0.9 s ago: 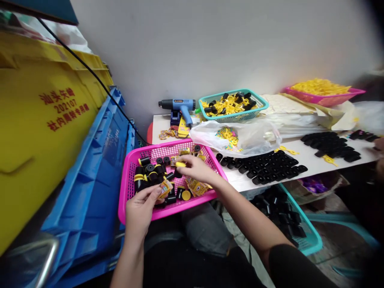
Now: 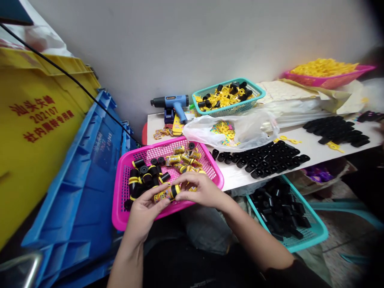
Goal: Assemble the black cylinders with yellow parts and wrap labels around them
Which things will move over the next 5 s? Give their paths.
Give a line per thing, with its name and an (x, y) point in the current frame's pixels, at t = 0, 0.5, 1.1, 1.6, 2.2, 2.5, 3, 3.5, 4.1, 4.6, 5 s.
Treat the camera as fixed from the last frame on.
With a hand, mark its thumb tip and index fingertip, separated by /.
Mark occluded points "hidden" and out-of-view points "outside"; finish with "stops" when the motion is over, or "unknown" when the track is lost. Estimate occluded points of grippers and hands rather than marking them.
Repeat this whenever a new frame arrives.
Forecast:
yellow printed label sleeve: hidden hidden hidden (175, 159) (162, 179) (150, 184) (154, 189) (163, 189) (164, 193) (162, 190) hidden
black cylinder with yellow cap: (178, 195) (178, 195) (178, 195) (178, 195) (178, 195) (178, 196) (175, 169) (176, 181) (172, 191) (172, 187) hidden
left hand: (169, 198)/(166, 185) (172, 202)/(169, 193) (146, 188)/(147, 180) (156, 186)/(155, 180) (166, 184)/(156, 171) (145, 185)/(143, 182) (148, 190)/(150, 185) (156, 191)/(158, 185) (169, 195)/(168, 186) (167, 189)/(159, 175) (148, 187)/(150, 180)
right hand: (174, 201)/(173, 188) (174, 195)/(169, 192) (180, 172)/(181, 167) (177, 161)/(181, 165) (160, 177)/(165, 166) (177, 190)/(169, 194) (173, 170)/(172, 167) (178, 183)/(175, 177) (176, 190)/(167, 182) (170, 188)/(165, 175) (180, 175)/(180, 172)

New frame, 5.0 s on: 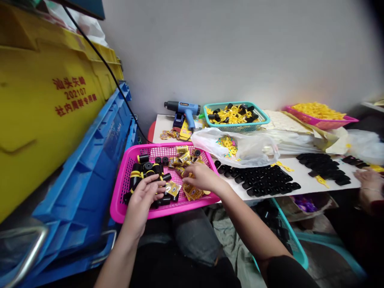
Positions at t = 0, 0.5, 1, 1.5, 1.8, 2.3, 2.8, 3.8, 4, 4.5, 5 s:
yellow printed label sleeve: (173, 190) (169, 191) (172, 190) (169, 184) (166, 186) (141, 181) (159, 184) (179, 192) (176, 193) (170, 196) (172, 195)
black cylinder with yellow cap: hidden hidden hidden hidden hidden (148, 166) (179, 172) (178, 191) (178, 191) (174, 189) (175, 190)
left hand: (158, 183)/(157, 177) (156, 184)/(156, 179) (172, 187)/(165, 178) (171, 190)/(164, 174) (168, 193)/(163, 175) (137, 182)/(134, 178) (151, 186)/(151, 181) (177, 194)/(173, 185) (178, 196)/(173, 186) (169, 197)/(167, 184) (163, 197)/(167, 187)
right hand: (185, 178)/(184, 175) (171, 187)/(174, 185) (178, 182)/(173, 176) (176, 178)/(178, 168) (166, 189)/(168, 174) (142, 177)/(149, 165) (185, 169)/(182, 164) (187, 186)/(176, 183) (185, 187)/(175, 187) (175, 196)/(175, 175) (176, 200)/(175, 178)

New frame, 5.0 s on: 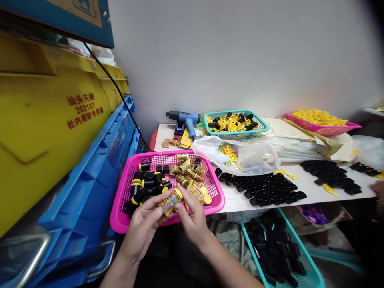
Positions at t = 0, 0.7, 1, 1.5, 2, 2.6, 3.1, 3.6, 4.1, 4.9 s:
black cylinder with yellow cap: (174, 198) (178, 208) (177, 204) hidden hidden hidden hidden hidden hidden hidden
yellow printed label sleeve: hidden hidden hidden hidden (190, 198) (178, 198) (166, 198) (157, 195) (163, 195) (175, 205)
black cylinder with yellow cap: hidden hidden hidden hidden hidden hidden hidden hidden (179, 189) (183, 204)
left hand: (162, 206)/(166, 195) (180, 210)/(180, 198) (173, 206)/(174, 199) (162, 196)/(164, 191) (167, 196)/(170, 195) (175, 198)/(166, 191) (166, 197)/(158, 189) (154, 194)/(151, 188) (158, 194)/(158, 190) (183, 209)/(179, 197)
right hand: (175, 209)/(175, 186) (186, 203)/(177, 196) (181, 217)/(177, 196) (190, 174)/(192, 170) (197, 195)/(188, 193) (181, 200)/(183, 186) (169, 199)/(170, 184) (175, 197)/(171, 199) (182, 196)/(179, 181) (189, 200)/(174, 193)

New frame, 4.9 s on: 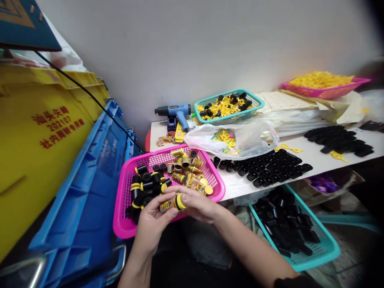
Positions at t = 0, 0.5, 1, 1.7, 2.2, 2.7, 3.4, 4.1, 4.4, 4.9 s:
yellow printed label sleeve: hidden hidden hidden hidden (178, 199) (170, 186) (149, 195) (165, 200) (168, 199) (171, 209)
black cylinder with yellow cap: hidden hidden hidden hidden hidden hidden (161, 190) (181, 189) (180, 196) (180, 207)
left hand: (178, 208)/(173, 196) (176, 208)/(171, 198) (152, 193)/(152, 186) (156, 195)/(158, 192) (170, 197)/(160, 188) (162, 198)/(156, 189) (142, 195)/(140, 191) (162, 198)/(159, 194) (164, 198)/(162, 194) (179, 212)/(175, 200)
right hand: (181, 198)/(167, 193) (176, 211)/(168, 192) (176, 172)/(179, 166) (185, 183)/(188, 184) (182, 201)/(178, 195) (170, 188)/(174, 187) (169, 206)/(168, 198) (182, 194)/(181, 181) (182, 201)/(181, 190) (184, 199)/(170, 194)

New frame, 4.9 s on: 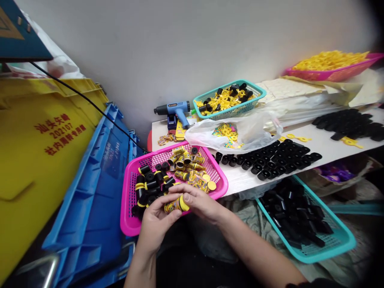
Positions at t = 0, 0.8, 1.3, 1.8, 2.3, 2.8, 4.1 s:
yellow printed label sleeve: hidden hidden hidden (174, 191) (168, 178) (159, 187) (157, 197)
left hand: (180, 209)/(176, 197) (159, 194)/(154, 182) (148, 197)/(151, 193) (170, 189)/(169, 184) (166, 185)/(166, 188) (157, 187)/(152, 180) (160, 198)/(159, 190)
right hand: (183, 196)/(171, 192) (184, 157)/(185, 150) (181, 186)/(183, 184) (172, 185)/(177, 191) (171, 183)/(174, 183) (160, 175)/(170, 184) (167, 204)/(164, 188)

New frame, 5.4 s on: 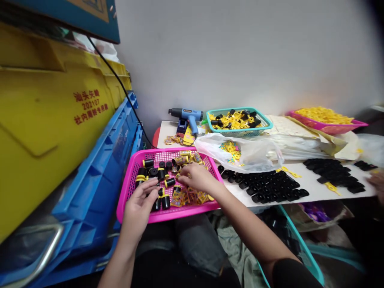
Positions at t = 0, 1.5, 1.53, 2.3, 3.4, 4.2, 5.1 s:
yellow printed label sleeve: hidden (160, 190) (160, 190) (168, 196) (164, 208) hidden hidden
black cylinder with yellow cap: hidden (178, 175) (179, 175) (178, 195) (173, 207) hidden hidden
left hand: (158, 189)/(156, 181) (153, 189)/(153, 186) (154, 189)/(154, 187) (175, 200)/(171, 188) (175, 211)/(172, 200) (158, 187)/(157, 180) (171, 189)/(160, 173)
right hand: (179, 176)/(181, 174) (177, 184)/(172, 174) (179, 181)/(174, 171) (180, 199)/(173, 183) (173, 207)/(165, 193) (180, 186)/(184, 181) (167, 182)/(168, 167)

